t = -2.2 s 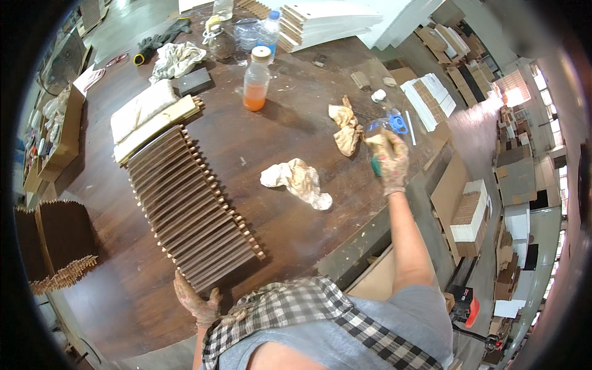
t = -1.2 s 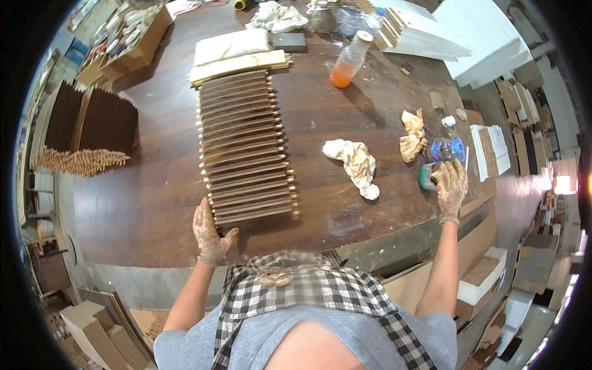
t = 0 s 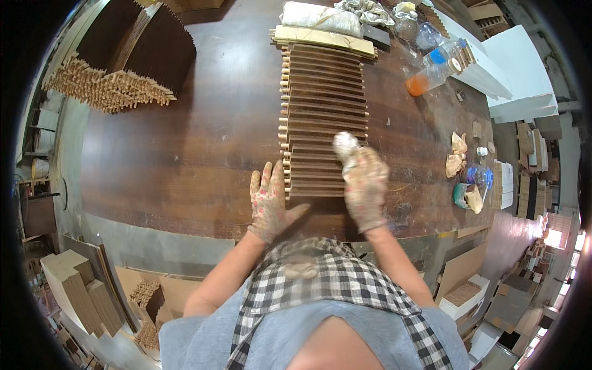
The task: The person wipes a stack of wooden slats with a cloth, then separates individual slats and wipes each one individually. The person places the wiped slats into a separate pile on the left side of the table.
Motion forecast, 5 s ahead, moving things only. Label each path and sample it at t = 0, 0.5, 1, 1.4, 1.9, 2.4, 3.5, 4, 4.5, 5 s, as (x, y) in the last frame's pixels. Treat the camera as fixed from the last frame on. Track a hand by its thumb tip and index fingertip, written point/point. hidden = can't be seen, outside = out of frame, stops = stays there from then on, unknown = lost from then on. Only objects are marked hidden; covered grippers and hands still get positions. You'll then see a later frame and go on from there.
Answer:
stained white cloth: (348, 150) (354, 144) (319, 136) (259, 130) (349, 113) (360, 97) (355, 67) (241, 76) (275, 56) (337, 72)
left hand: (304, 206)/(279, 164) (307, 205)/(275, 157) (308, 206)/(276, 155) (300, 211)/(289, 167) (312, 180)/(282, 123) (310, 162)/(277, 107) (307, 127)/(270, 76) (293, 123)/(280, 93) (299, 106)/(290, 82) (309, 95)/(292, 55)
right hand: (353, 172)/(358, 154) (354, 159)/(359, 146) (332, 147)/(336, 133) (263, 157)/(259, 136) (327, 127)/(333, 106) (354, 109)/(362, 97) (349, 71)/(357, 69) (262, 75)/(259, 64) (258, 77)/(260, 66) (313, 60)/(318, 58)

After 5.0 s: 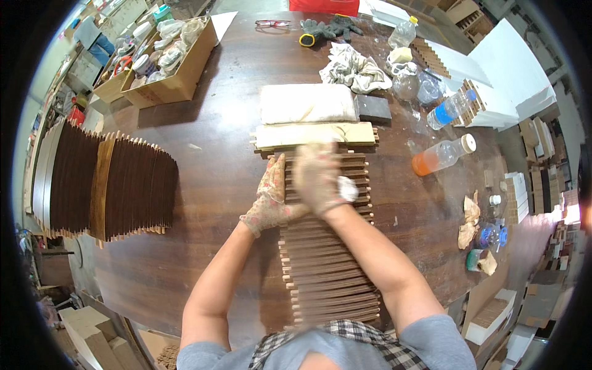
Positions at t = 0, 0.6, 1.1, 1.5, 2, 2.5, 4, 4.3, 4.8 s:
stained white cloth: (335, 172) (311, 136) (385, 152) (365, 147) (412, 186) (412, 186) (348, 236) (396, 245) (369, 295)
row of dark wooden slats: (327, 240) (327, 240) (327, 240) (327, 240) (325, 238) (327, 245) (331, 265) stops
left hand: (307, 208)/(282, 157) (302, 182)/(284, 141) (314, 181)/(302, 150) (312, 181)/(300, 148) (284, 162)/(273, 140) (287, 188)/(286, 175) (330, 285)/(314, 232) (330, 294)/(316, 243) (321, 328)/(321, 290)
right hand: (306, 161)/(311, 156) (317, 143)/(318, 129) (383, 151)/(383, 146) (363, 162)/(366, 157) (358, 149)/(364, 138) (358, 178)/(355, 174) (349, 254)/(355, 235) (401, 237)/(403, 228) (369, 290)/(373, 279)

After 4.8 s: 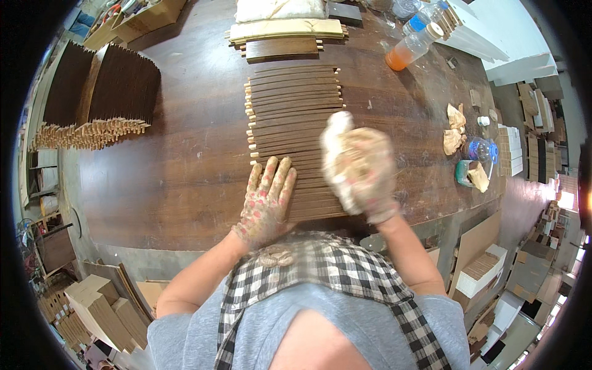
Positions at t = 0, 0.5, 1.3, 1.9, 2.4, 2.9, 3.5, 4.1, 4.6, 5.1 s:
stained white cloth: (339, 159) (326, 178) (287, 194) (358, 215) (359, 194) (378, 228) (366, 213) (382, 212) (397, 206) (370, 209)
row of dark wooden slats: (298, 139) (298, 139) (298, 139) (301, 138) (299, 123) stops
left hand: (296, 224)/(292, 170) (295, 215)/(292, 164) (284, 208)/(281, 174) (288, 201)/(259, 169) (285, 188)/(250, 152) (354, 230)/(363, 204) (349, 226)/(355, 210) (365, 238)/(366, 197) (348, 226)/(350, 210) (370, 229)/(369, 206)
right hand: (340, 157)/(343, 144) (330, 197)/(333, 191) (293, 220)/(293, 218) (346, 200)/(363, 168) (347, 186)/(357, 150) (389, 208)/(371, 195) (372, 213)/(372, 195) (381, 218)/(388, 209) (402, 216)/(410, 207) (399, 221)/(404, 209)

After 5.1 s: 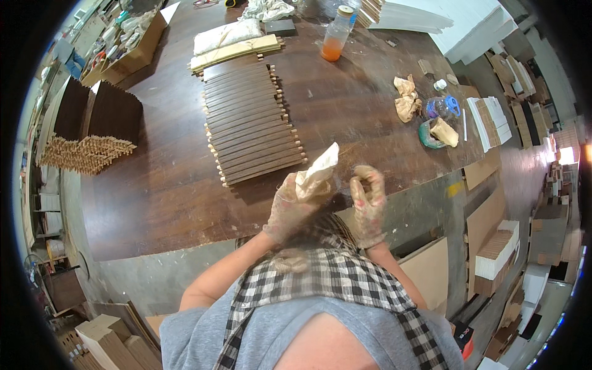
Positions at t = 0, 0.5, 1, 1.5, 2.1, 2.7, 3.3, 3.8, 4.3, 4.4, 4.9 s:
stained white cloth: (317, 176) (321, 185) (324, 193) (321, 196) (313, 193) (314, 201) (322, 189) (314, 185) (315, 181) (348, 153) (356, 171)
dark wooden slat with dowels: hidden hidden hidden hidden hidden hidden (276, 185) (286, 205) (309, 187) (315, 193) (307, 194)
left hand: (326, 197)/(319, 175) (322, 199)/(315, 177) (313, 194)/(314, 190) (304, 194)/(300, 176) (310, 205)/(311, 181) (305, 216)/(316, 201) (250, 199)/(237, 191) (271, 207)/(275, 204) (288, 211)/(294, 198) (287, 212)/(294, 201) (284, 184)/(307, 184)
right hand: (352, 182)/(357, 171) (335, 179)/(334, 182) (336, 174)/(325, 173) (330, 187)/(313, 188) (317, 179)/(297, 175) (315, 181)/(310, 182) (311, 178)/(316, 171) (310, 174)/(313, 169) (289, 188)/(297, 174) (346, 143)/(352, 136) (350, 157)/(346, 149)

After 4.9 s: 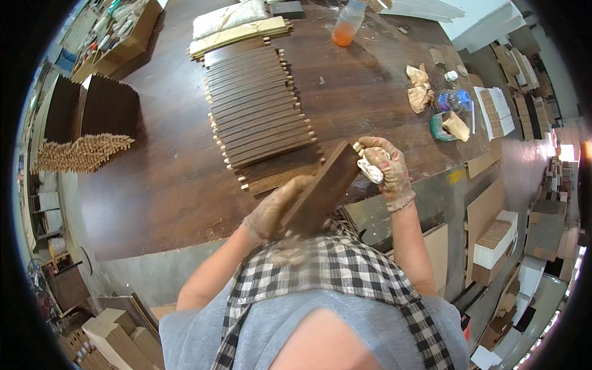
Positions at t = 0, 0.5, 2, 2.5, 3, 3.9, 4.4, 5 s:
stained white cloth: (372, 166) (330, 161) (364, 174) (446, 161) (454, 151) (384, 175) (403, 182) (345, 143)
wide paint brush: (455, 126) (455, 126) (455, 126) (455, 126) (453, 126) (357, 139) (381, 148) (334, 102)
dark wooden slat with dowels: (322, 189) (318, 196) (321, 166) (344, 168) (357, 166) (324, 167) (327, 172) (337, 180)
left hand: (299, 181)/(320, 178) (304, 180)/(325, 178) (306, 161)/(330, 160) (323, 158)/(350, 162) (339, 161)/(356, 160) (311, 170)/(335, 151) (306, 172)/(338, 165) (320, 162)/(344, 170)
right hand: (366, 151)/(361, 142) (317, 156)/(323, 142) (351, 164)/(354, 149) (450, 147)/(456, 141) (454, 135)/(463, 121) (369, 159)/(374, 125) (388, 168)/(396, 140) (336, 119)/(355, 83)

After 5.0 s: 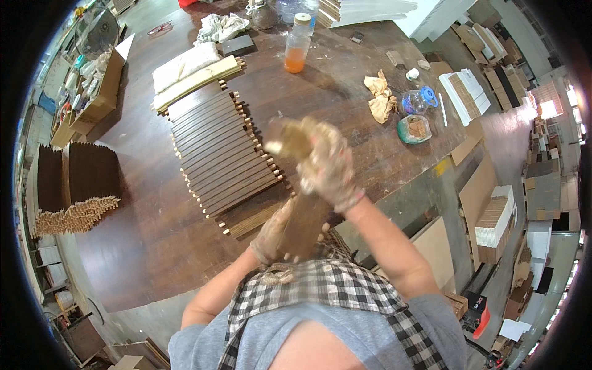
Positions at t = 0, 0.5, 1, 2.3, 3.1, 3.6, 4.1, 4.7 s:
stained white cloth: (309, 178) (322, 162) (381, 182) (370, 197) (302, 182) (269, 191) (270, 218) (267, 199)
wide paint brush: (291, 140) (314, 123) (396, 143) (343, 161) (270, 165) (228, 177) (243, 177) (241, 166)
dark wooden slat with dowels: (309, 213) (308, 212) (304, 185) (300, 197) (299, 194) (274, 193) (169, 222) (98, 178)
left hand: (288, 200)/(316, 201) (291, 202)/(318, 203) (307, 196)/(279, 159) (276, 197)/(303, 186) (281, 193)/(305, 184) (239, 196)/(273, 182) (167, 222)/(156, 212) (113, 193)/(92, 177)
right hand: (298, 155)/(307, 118) (317, 140)/(331, 106) (386, 160)/(406, 139) (355, 183)/(357, 153) (277, 182)/(283, 147) (250, 188)/(247, 153) (250, 195)/(252, 146) (248, 181)/(246, 147)

